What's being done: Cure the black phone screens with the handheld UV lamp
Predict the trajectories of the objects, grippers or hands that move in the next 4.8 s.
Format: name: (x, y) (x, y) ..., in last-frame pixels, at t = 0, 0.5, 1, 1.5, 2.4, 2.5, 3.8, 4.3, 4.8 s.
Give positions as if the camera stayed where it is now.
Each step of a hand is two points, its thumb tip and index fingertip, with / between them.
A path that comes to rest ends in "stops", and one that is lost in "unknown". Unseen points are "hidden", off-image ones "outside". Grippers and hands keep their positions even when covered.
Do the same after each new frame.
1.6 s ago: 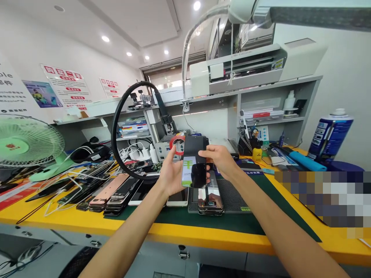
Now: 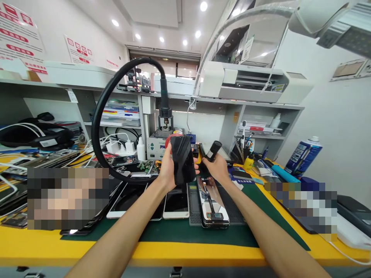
black UV flashlight: (210, 158) (236, 155) (230, 168) (222, 196) (214, 201) (215, 200) (215, 212) (218, 212) (222, 206)
right hand: (204, 156)/(208, 155) (219, 155)/(224, 150) (211, 170)/(215, 164) (205, 184)/(212, 175) (204, 189)/(207, 181) (204, 189)/(207, 181) (200, 196)/(204, 188) (201, 197)/(205, 188) (204, 190)/(211, 182)

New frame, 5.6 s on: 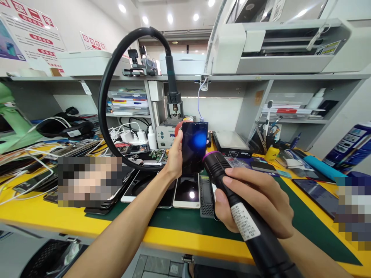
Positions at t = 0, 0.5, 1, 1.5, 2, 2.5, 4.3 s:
black phone screen panel: (195, 148) (193, 148) (191, 146) (188, 144) (188, 144) (189, 145) hidden
black UV flashlight: (245, 215) (244, 218) (236, 227) (232, 230) (220, 239) (219, 236) (229, 214)
left hand: (182, 128)/(201, 127) (181, 129)/(205, 134) unknown
right hand: (219, 187)/(225, 181) (219, 191)/(223, 186) (214, 200)/(215, 197) (212, 207)/(211, 205) (203, 216)/(201, 213) (201, 211)/(200, 207) (210, 189)/(215, 186)

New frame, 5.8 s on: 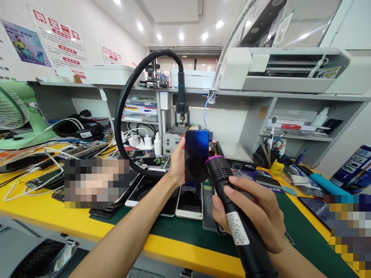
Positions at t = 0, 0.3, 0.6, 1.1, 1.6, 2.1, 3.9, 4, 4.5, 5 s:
black phone screen panel: (197, 156) (197, 157) (199, 157) (198, 157) (194, 155) (186, 151) (196, 153) stops
black UV flashlight: (238, 222) (238, 224) (237, 224) (236, 223) (234, 228) (227, 238) (214, 233) (212, 231) (217, 230) (222, 230)
left hand: (184, 137)/(207, 144) (187, 138)/(207, 145) (187, 138)/(210, 145) (187, 138)/(210, 146) (183, 138)/(206, 144) (177, 138)/(194, 140) (182, 138)/(208, 141) (182, 138)/(208, 139) (183, 138)/(211, 141) (183, 140)/(208, 138)
right hand: (217, 193)/(225, 189) (217, 194)/(224, 192) (216, 195)/(224, 193) (215, 196)/(222, 192) (212, 201)/(219, 197) (207, 212)/(210, 208) (199, 237)/(210, 234) (201, 235)/(211, 235) unknown

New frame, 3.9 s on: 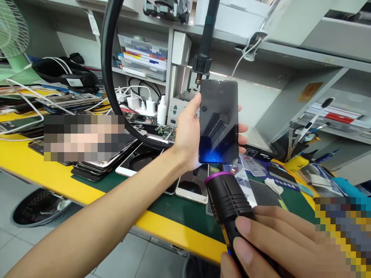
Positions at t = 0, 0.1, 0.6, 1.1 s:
black UV flashlight: (243, 243) (242, 241) (251, 242) (261, 244)

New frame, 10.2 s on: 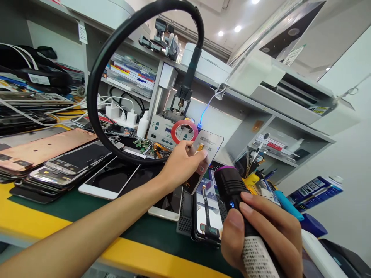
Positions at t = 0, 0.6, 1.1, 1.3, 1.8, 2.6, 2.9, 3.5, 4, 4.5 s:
black phone screen panel: (203, 157) (203, 150) (198, 145) (196, 143) (200, 146) (195, 150) (194, 148) (195, 150) (195, 150) (197, 156)
black UV flashlight: (250, 236) (261, 235) (279, 208) (281, 203) (243, 232) (245, 232) (237, 240) (235, 244) (235, 252) (235, 249)
left hand: (206, 150)/(197, 148) (203, 151)/(197, 137) (202, 146)/(192, 134) (202, 143)/(190, 131) (206, 147)/(196, 136) (203, 144)/(193, 139) (201, 142)/(190, 137) (202, 141)/(197, 145) (201, 145)/(198, 145) (198, 154)/(196, 147)
right hand: (232, 203)/(240, 210) (233, 201)/(250, 204) (251, 177)/(259, 181) (256, 171)/(263, 175) (221, 199)/(234, 193) (221, 199)/(235, 195) (214, 206)/(224, 201) (214, 212)/(225, 207) (223, 220)/(223, 220) (221, 215)/(224, 212)

